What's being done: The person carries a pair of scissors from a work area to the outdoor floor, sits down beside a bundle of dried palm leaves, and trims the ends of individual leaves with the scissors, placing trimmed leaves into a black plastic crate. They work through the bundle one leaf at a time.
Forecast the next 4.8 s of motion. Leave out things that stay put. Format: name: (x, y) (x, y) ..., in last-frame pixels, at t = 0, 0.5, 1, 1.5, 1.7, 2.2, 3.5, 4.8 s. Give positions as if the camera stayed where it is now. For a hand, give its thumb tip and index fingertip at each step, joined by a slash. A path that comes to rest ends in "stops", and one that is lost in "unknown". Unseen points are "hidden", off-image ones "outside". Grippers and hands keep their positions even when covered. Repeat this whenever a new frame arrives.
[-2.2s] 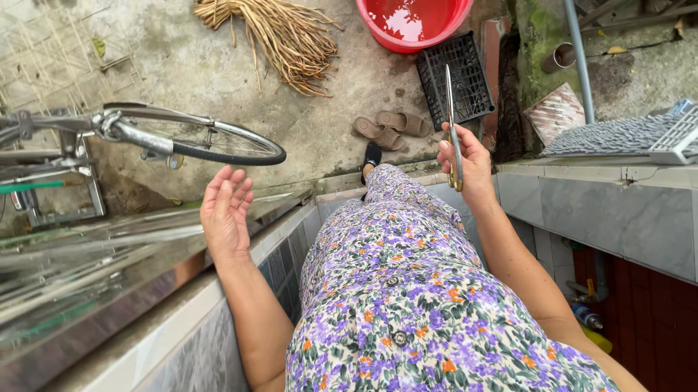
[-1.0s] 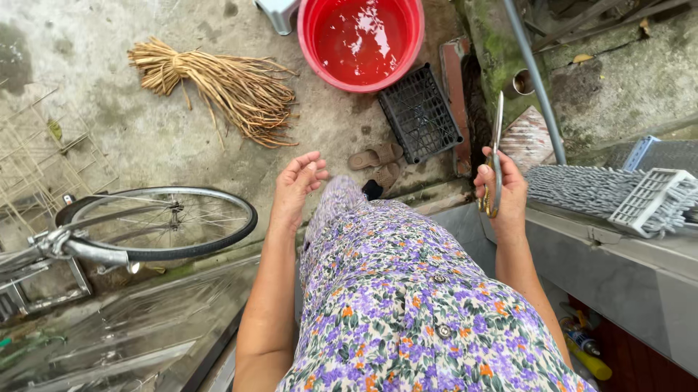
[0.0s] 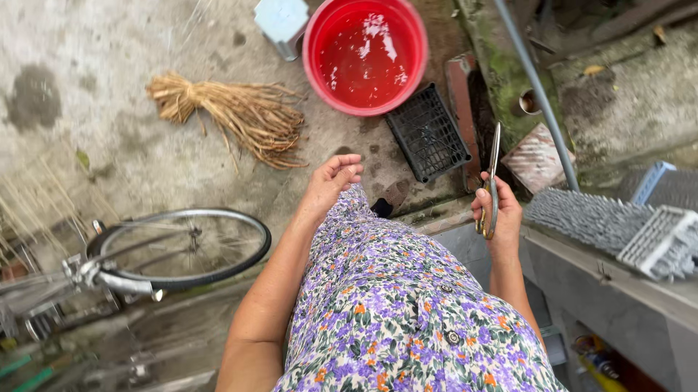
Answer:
metal scissors: (491, 185) (375, 101) (267, 44) outside outside outside outside (134, 25)
left hand: (353, 168)/(359, 159) (253, 165)/(260, 156) (153, 141)/(161, 134) (176, 127)/(181, 125) (173, 106)/(178, 105) (135, 46)/(142, 48) outside (140, 43)/(139, 50)
right hand: (479, 190)/(483, 176) (366, 110)/(367, 96) (259, 58)/(265, 44) outside outside outside outside (134, 23)/(141, 32)

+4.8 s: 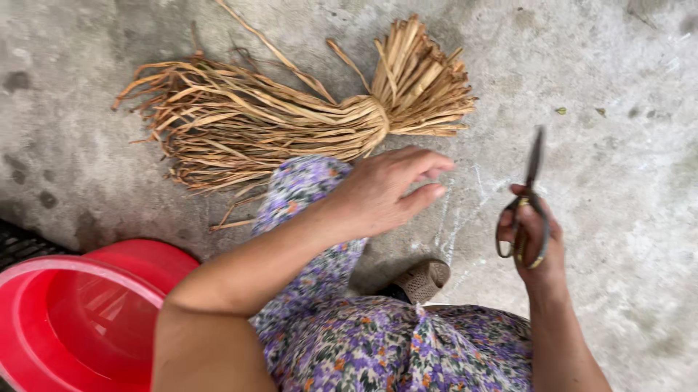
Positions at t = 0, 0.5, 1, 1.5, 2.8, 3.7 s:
metal scissors: (528, 199) (546, 294) hidden hidden (583, 352) outside
black plastic crate: (22, 245) (22, 245) (22, 245) outside outside (472, 230)
left hand: (444, 197)/(449, 174) (436, 243)/(456, 222) (36, 146)/(30, 134) (4, 258)/outside outside (445, 274)/(463, 258)
right hand: (524, 207)/(513, 190) (542, 278)/(541, 257) (178, 257)/(192, 239) outside (638, 342)/(592, 335) outside/(631, 391)

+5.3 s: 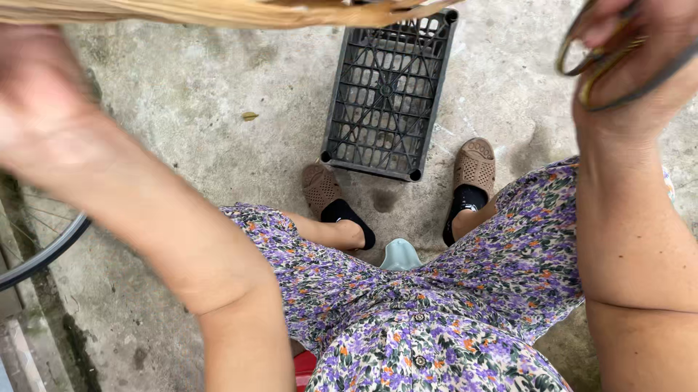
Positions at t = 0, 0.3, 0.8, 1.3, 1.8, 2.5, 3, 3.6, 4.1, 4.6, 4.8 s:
metal scissors: (633, 44) (676, 70) (648, 84) (457, 163) (429, 155) (446, 162) (474, 172) (511, 158) (468, 171) (444, 177) (444, 178)
black plastic crate: (388, 93) (388, 93) (388, 93) (388, 93) (394, 118) (388, 144) (391, 153) stops
tied bundle of dried palm leaves: hidden (332, 84) (351, 97) stops
right hand: outside/(607, 23) (696, 17)/(664, 39) (668, 66)/(636, 75) (440, 168)/(447, 157) (406, 160)/(428, 135) (439, 177)/(450, 153) (466, 169)/(466, 166) (503, 168)/(498, 158) (448, 190)/(459, 161) (431, 195)/(436, 169) (431, 197)/(435, 174)

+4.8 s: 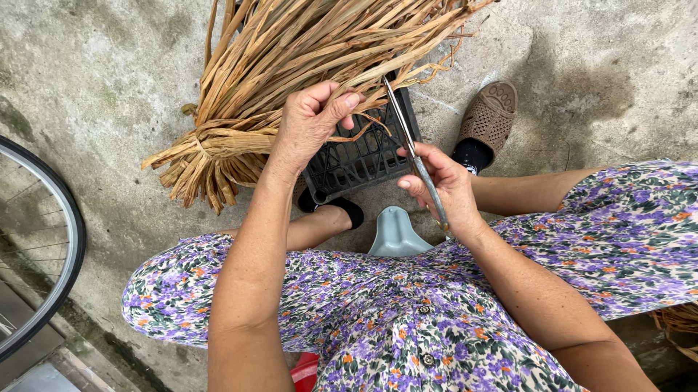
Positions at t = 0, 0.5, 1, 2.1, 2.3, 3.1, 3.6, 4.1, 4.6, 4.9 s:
metal scissors: (413, 155) (458, 128) (460, 131) (446, 140) (436, 145) (486, 114) (520, 106) (412, 158) (400, 167) (397, 165)
left hand: (353, 96)/(357, 101) (331, 88)/(349, 100) (345, 101)/(360, 116) (335, 102)/(352, 116) (339, 108)/(356, 122) (382, 136)/(396, 135) (396, 176)/(408, 148) (370, 174)/(371, 173) (333, 150)/(333, 145) (338, 121)/(333, 113)
right hand: (401, 182)/(404, 149) (438, 153)/(444, 124) (432, 163)/(444, 123) (431, 162)/(432, 132) (422, 167)/(422, 134) (475, 125)/(465, 112) (497, 114)/(499, 95) (400, 173)/(403, 162) (392, 187)/(394, 176) (384, 187)/(388, 165)

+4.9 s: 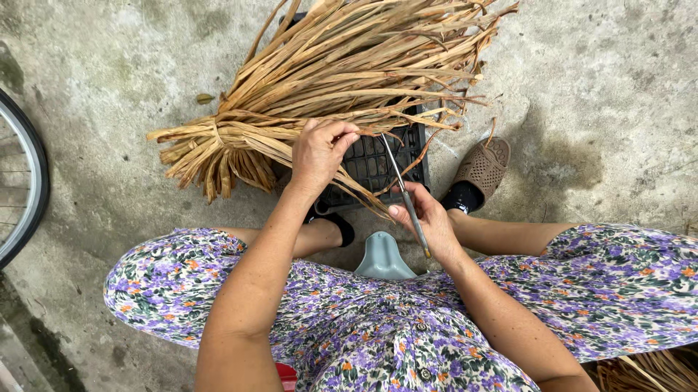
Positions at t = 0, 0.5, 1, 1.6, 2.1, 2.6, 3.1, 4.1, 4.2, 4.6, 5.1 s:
metal scissors: (404, 191) (402, 190) (388, 186) (420, 173) (397, 188) (409, 178) (453, 165) (433, 171) (450, 169) (439, 172) (410, 180)
left hand: (359, 138)/(356, 130) (354, 129)/(350, 122) (367, 149)/(363, 140) (356, 133)/(354, 128) (355, 130)/(351, 127) (359, 142)/(355, 138) (404, 179)/(397, 166) (397, 143)/(401, 135) (397, 162)/(401, 156) (362, 126)/(358, 121) (356, 125)/(349, 124)
right hand: (389, 208)/(393, 189) (385, 213)/(394, 185) (373, 204)/(384, 177) (405, 184)/(406, 173) (382, 197)/(384, 188) (393, 186)/(396, 176) (439, 171)/(439, 164) (416, 185)/(420, 173) (429, 179)/(433, 168) (422, 181)/(424, 169) (393, 193)/(398, 180)

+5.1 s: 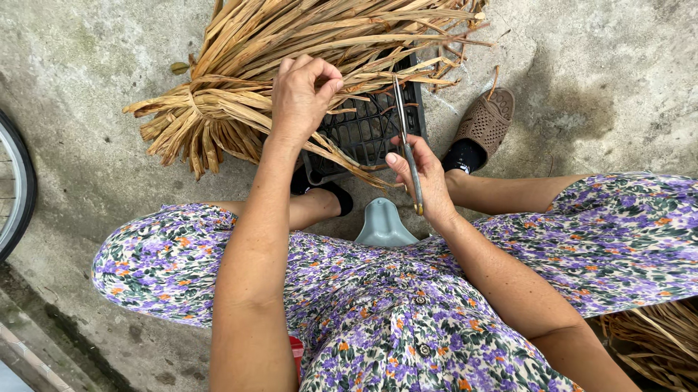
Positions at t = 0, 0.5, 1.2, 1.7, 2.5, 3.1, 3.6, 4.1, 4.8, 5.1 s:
metal scissors: (406, 142) (415, 132) (415, 142) (407, 144) (433, 140) (437, 121) (498, 113) (386, 153) (384, 149) (373, 146)
left hand: (344, 84)/(336, 84) (338, 100)/(333, 95) (340, 99)/(335, 96) (345, 99)/(340, 87) (308, 55)/(313, 53) (315, 70)/(318, 72) (356, 145)/(358, 145) (334, 98)/(328, 83) (327, 94)/(317, 91) (329, 100)/(316, 96)
right hand: (388, 157)/(394, 143) (393, 145)/(402, 127) (397, 151)/(400, 141) (390, 154)/(392, 148) (419, 149)/(416, 140) (427, 129)/(419, 125) (472, 119)/(467, 116) (373, 162)/(375, 158) (368, 165)/(375, 147) (357, 163)/(369, 142)

